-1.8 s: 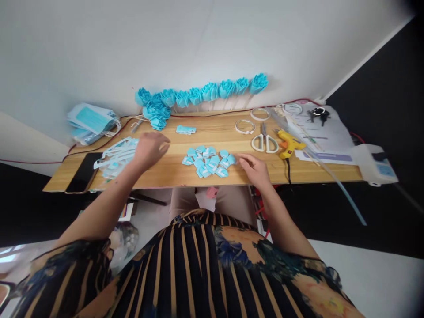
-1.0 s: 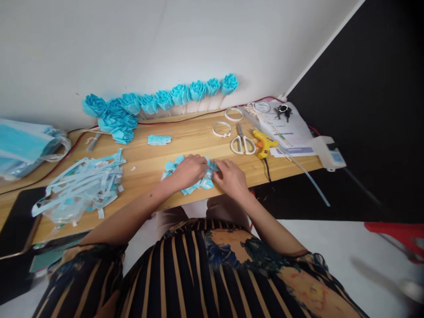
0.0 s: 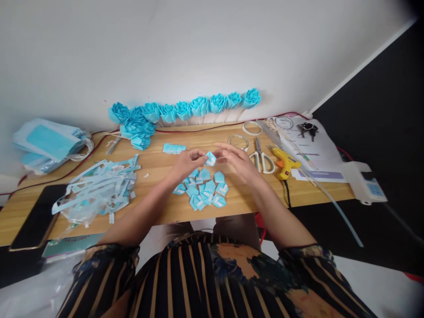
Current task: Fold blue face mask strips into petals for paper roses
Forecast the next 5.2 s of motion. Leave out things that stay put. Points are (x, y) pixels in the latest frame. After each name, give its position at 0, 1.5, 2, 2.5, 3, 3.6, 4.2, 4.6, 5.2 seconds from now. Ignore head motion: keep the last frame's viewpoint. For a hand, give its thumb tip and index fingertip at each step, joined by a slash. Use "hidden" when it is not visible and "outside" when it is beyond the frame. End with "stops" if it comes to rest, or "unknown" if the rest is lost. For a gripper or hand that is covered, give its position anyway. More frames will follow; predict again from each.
folded blue mask petal: (211, 159) (200, 151) (203, 146) (201, 147) stops
left hand: (210, 158)/(206, 160) (197, 150)/(193, 157) (197, 151)/(196, 155) (197, 153)/(199, 153) (197, 155)/(199, 157) (196, 154)/(199, 156) (198, 150)/(197, 151) (200, 155)/(197, 157) (200, 153)/(196, 158)
right hand: (219, 154)/(212, 145) (203, 153)/(197, 144) (205, 150)/(201, 139) (203, 153)/(199, 140) (203, 155)/(196, 143) (203, 155)/(197, 142) (203, 152)/(199, 139) (201, 154)/(197, 142) (203, 153)/(197, 144)

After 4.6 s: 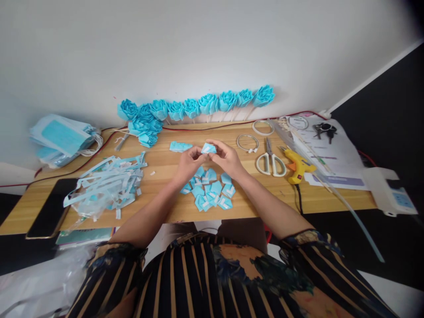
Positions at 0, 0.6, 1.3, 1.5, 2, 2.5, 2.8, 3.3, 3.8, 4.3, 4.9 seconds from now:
left hand: (207, 154)/(205, 157) (208, 153)/(204, 157) (207, 152)/(206, 156) (206, 154)/(207, 154) (206, 153)/(207, 154) (204, 154)/(206, 155) (202, 155)/(206, 155) (188, 142)/(189, 146) (121, 156)/(118, 164) (162, 150)/(165, 149) (207, 146)/(201, 151)

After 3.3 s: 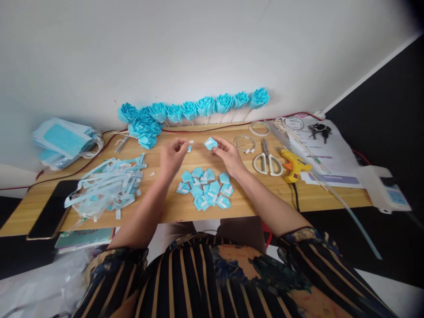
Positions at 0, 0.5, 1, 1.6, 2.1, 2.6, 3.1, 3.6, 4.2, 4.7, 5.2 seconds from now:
folded blue mask petal: (211, 144) (208, 144) (202, 151) (205, 149) (206, 153) (204, 156) (207, 151) stops
left hand: (186, 142)/(188, 146) (121, 157)/(118, 165) (162, 150)/(164, 150) (204, 146)/(200, 151) (204, 150)/(200, 155) (201, 151)/(199, 155) (203, 151)/(205, 153) stops
right hand: (212, 148)/(210, 137) (210, 150)/(207, 140) (207, 154)/(203, 145) (209, 151)/(203, 147) (208, 153)/(206, 153) (206, 154)/(206, 155) (209, 151)/(209, 152) stops

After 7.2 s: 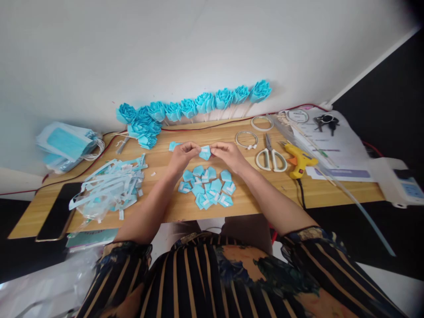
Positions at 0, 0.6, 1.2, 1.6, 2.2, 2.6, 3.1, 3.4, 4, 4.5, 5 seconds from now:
folded blue mask petal: (205, 153) (207, 149) (206, 149) (206, 150) (206, 151) (206, 151) (206, 151) (206, 151) (206, 151) (207, 146) (211, 143)
small white tape backing strip: hidden hidden hidden hidden hidden hidden hidden hidden hidden (202, 145) (156, 125)
left hand: (202, 150)/(199, 152) (202, 146)/(199, 151) (204, 148)/(205, 150) (205, 149)/(206, 150) (204, 150)/(205, 153) (202, 150)/(205, 154) (202, 150)/(204, 155) (203, 149)/(204, 153) (202, 150)/(206, 150) (197, 146)/(199, 148) (149, 130)/(152, 130)
right hand: (210, 151)/(208, 153) (210, 148)/(212, 149) (208, 149)/(208, 150) (208, 150)/(206, 151) (208, 151)/(206, 151) (209, 151)/(207, 152) (208, 151)/(207, 152) (209, 151)/(207, 152) (209, 151)/(208, 151) (211, 147)/(212, 149) (215, 143)/(215, 144)

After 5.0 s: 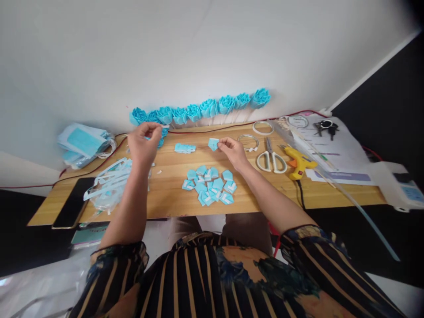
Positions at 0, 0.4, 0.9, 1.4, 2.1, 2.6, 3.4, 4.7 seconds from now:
folded blue mask petal: (213, 144) (211, 145) (211, 147) (208, 155) (211, 138) (215, 137) (218, 134) (206, 157)
strip of joined blue petals: (185, 148) (185, 148) (185, 148) (185, 148) (185, 148) (185, 148) (185, 148) (187, 159)
small white tape backing strip: (165, 126) (122, 156) hidden hidden hidden hidden hidden hidden
left hand: (159, 130)/(161, 130) (118, 155)/(119, 161) (121, 162)/(122, 160) (202, 149)/(203, 148) (205, 135)/(204, 141) (207, 135)/(208, 139) (190, 139)/(190, 140) (198, 157)/(201, 149)
right hand: (218, 144)/(217, 145) (216, 145)/(217, 146) (214, 147)/(215, 147) (210, 153)/(209, 153) (214, 147)/(213, 149) (216, 145)/(214, 143) (221, 140)/(221, 142) (211, 157)/(212, 161)

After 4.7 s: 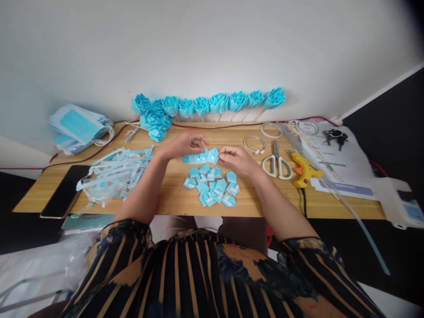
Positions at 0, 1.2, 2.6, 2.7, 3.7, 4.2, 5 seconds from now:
folded blue mask petal: (213, 155) (212, 160) (222, 147) (222, 148) (235, 137) (229, 147) (225, 147)
strip of joined blue petals: (196, 158) (197, 162) (210, 158) (210, 158) (228, 129) (225, 135) (229, 131)
left hand: (204, 155)/(208, 146) (209, 155)/(212, 148) (218, 147)/(222, 135) (219, 147)/(223, 135) (218, 139)/(215, 147) (216, 140)/(212, 147) (223, 146)/(217, 151)
right hand: (218, 156)/(219, 160) (218, 160)/(220, 164) (217, 154)/(214, 138) (217, 155)/(213, 138) (231, 140)/(228, 129) (231, 141)/(225, 129) (225, 144)/(225, 130)

